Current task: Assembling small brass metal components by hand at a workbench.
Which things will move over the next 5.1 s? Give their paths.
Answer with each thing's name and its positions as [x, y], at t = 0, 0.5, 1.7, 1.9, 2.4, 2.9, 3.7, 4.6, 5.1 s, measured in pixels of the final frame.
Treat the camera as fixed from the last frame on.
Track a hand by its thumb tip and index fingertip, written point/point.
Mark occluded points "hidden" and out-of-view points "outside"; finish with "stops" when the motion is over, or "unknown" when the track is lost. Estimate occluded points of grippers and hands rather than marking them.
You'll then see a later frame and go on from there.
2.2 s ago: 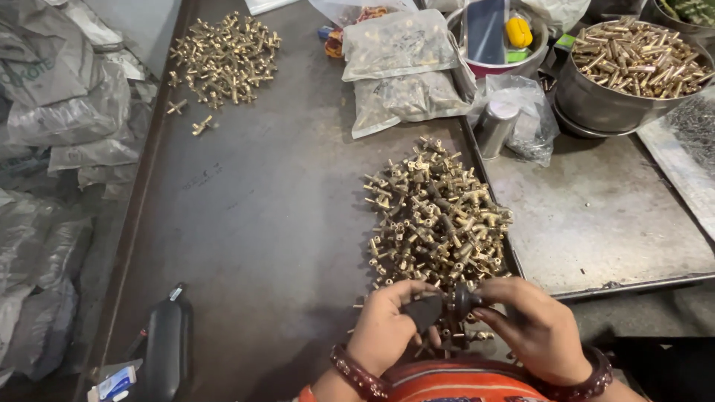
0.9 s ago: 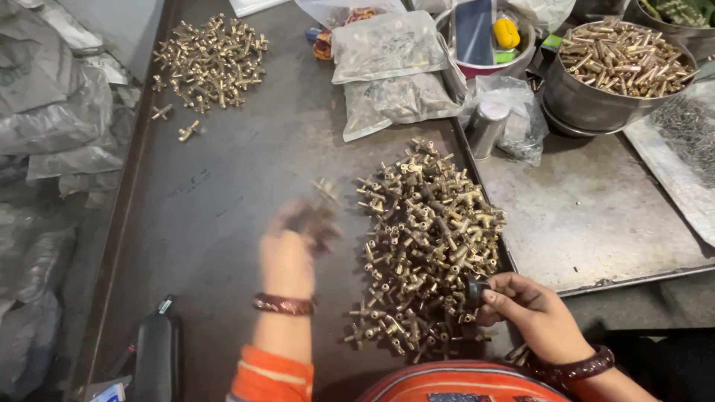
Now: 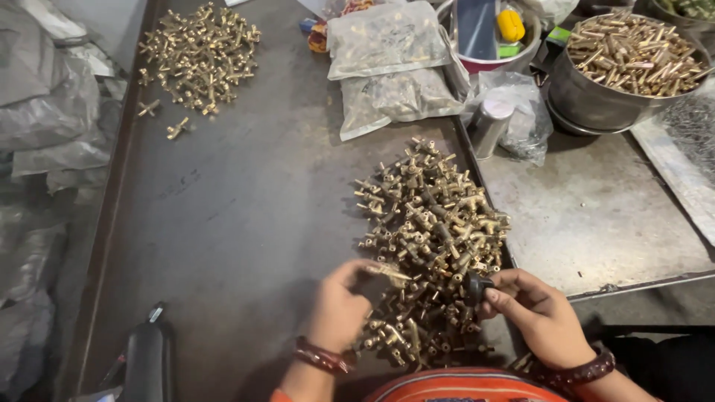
round black hand tool: [477, 288] [467, 309] [465, 324] [463, 324] [457, 322] [459, 326] [474, 302] [469, 306] [474, 308]
flat black pad: [368, 278] [405, 310] [433, 336] [426, 321] [419, 319] [416, 330] [350, 227] [341, 275] [383, 292]
brass cross fitting: [390, 274] [437, 306] [449, 316] [447, 328] [443, 322] [440, 320] hidden hidden hidden
brass cross fitting: hidden hidden hidden hidden hidden hidden hidden [371, 267] [408, 303]
left hand: [376, 289]/[381, 266] [428, 318]/[431, 300] [443, 328]/[419, 332] [436, 314]/[425, 336] [428, 316]/[436, 311] [423, 324]/[429, 313] [347, 234]/[355, 210] [345, 279]/[355, 257] [394, 286]/[405, 281]
right hand: [495, 296]/[489, 286] [486, 320]/[480, 304] [485, 336]/[481, 321] [481, 339]/[482, 316] [480, 340]/[474, 319] [479, 327]/[473, 314] [489, 316]/[487, 300] [485, 315]/[486, 297] [492, 319]/[487, 303]

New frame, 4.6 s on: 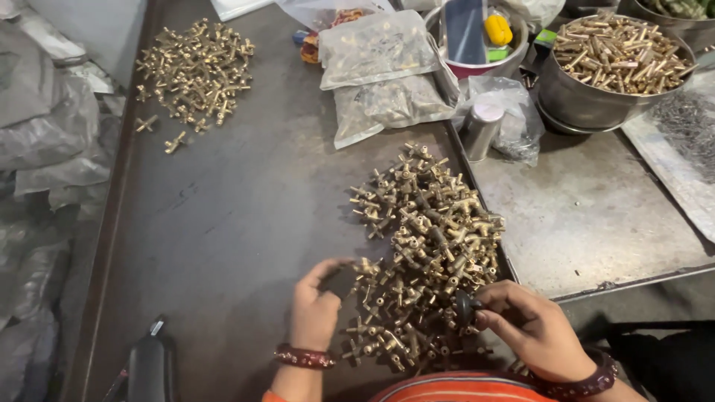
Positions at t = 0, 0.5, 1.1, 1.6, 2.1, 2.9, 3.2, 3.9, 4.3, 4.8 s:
round black hand tool: [466, 309] [472, 311] [462, 328] [466, 324] [462, 328] [466, 319] stops
flat black pad: [337, 281] [379, 298] [427, 336] [422, 327] [428, 345] [431, 340] stops
brass cross fitting: [368, 272] [404, 307] [444, 323] [446, 318] stops
left hand: [342, 286]/[351, 263] [390, 292]/[401, 286] [431, 350]/[446, 324] [432, 322]/[439, 323] [430, 352]/[444, 318] [441, 340]/[446, 319] [427, 344]/[440, 320] [436, 340]/[447, 327] stops
right hand: [482, 318]/[483, 300] [490, 322]/[484, 306] [481, 335]/[473, 321] [488, 329]/[480, 316] [485, 331]/[478, 315] [489, 325]/[481, 312] [487, 330]/[480, 319] [485, 330]/[482, 315] [490, 326]/[484, 310] [487, 329]/[480, 316]

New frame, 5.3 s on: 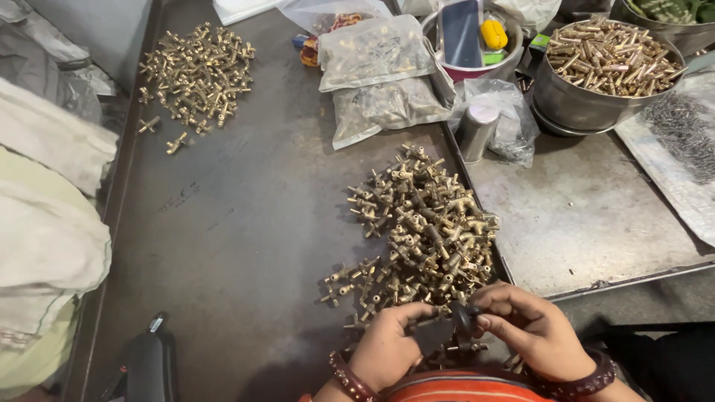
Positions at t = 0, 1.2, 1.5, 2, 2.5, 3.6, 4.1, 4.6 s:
round black hand tool: [463, 319] [451, 323] [465, 320] [477, 302] stops
flat black pad: [432, 333] [417, 315] [428, 323] [388, 314] [360, 247] [363, 281] stops
brass cross fitting: [444, 310] [437, 323] [452, 314] [352, 157] [262, 15] stops
left hand: [435, 333]/[444, 323] [423, 312]/[436, 314] [435, 320]/[443, 306] [383, 318]/[399, 315] [352, 256]/[363, 228] [366, 293]/[369, 277] [354, 287]/[364, 264] [348, 289]/[373, 266]
right hand: [486, 320]/[478, 307] [476, 340]/[473, 320] [482, 324]/[476, 310] [493, 310]/[486, 296] stops

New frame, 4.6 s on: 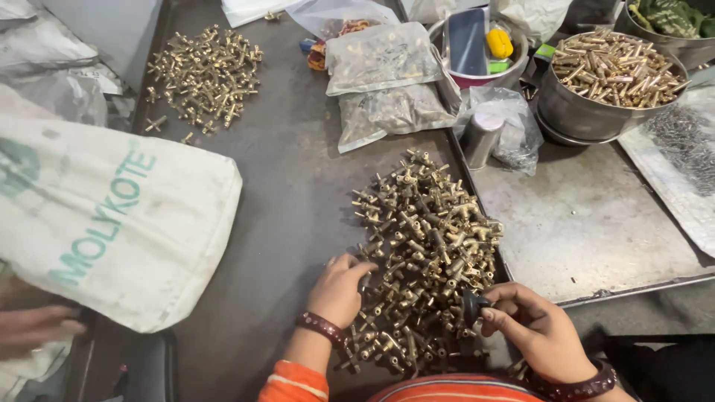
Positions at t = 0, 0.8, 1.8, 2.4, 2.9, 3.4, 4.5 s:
round black hand tool: [474, 306] [474, 305] [470, 316] [469, 326] [469, 321] [454, 324] [485, 297]
flat black pad: [364, 280] [330, 264] [431, 337] [430, 341] [435, 324] [423, 316] [254, 179]
brass cross fitting: hidden [346, 262] [449, 317] [445, 321] [453, 315] [440, 327] hidden
left hand: [348, 289]/[374, 267] [334, 260]/[346, 260] [428, 343]/[446, 327] [442, 342]/[449, 344] [438, 327]/[448, 309] [432, 310]/[438, 322] [254, 175]/[255, 157]
right hand: [491, 316]/[489, 300] [490, 316]/[488, 299] [488, 325]/[482, 311] [489, 329]/[482, 316] [487, 323]/[483, 305] [483, 337]/[475, 324] [502, 304]/[495, 293]

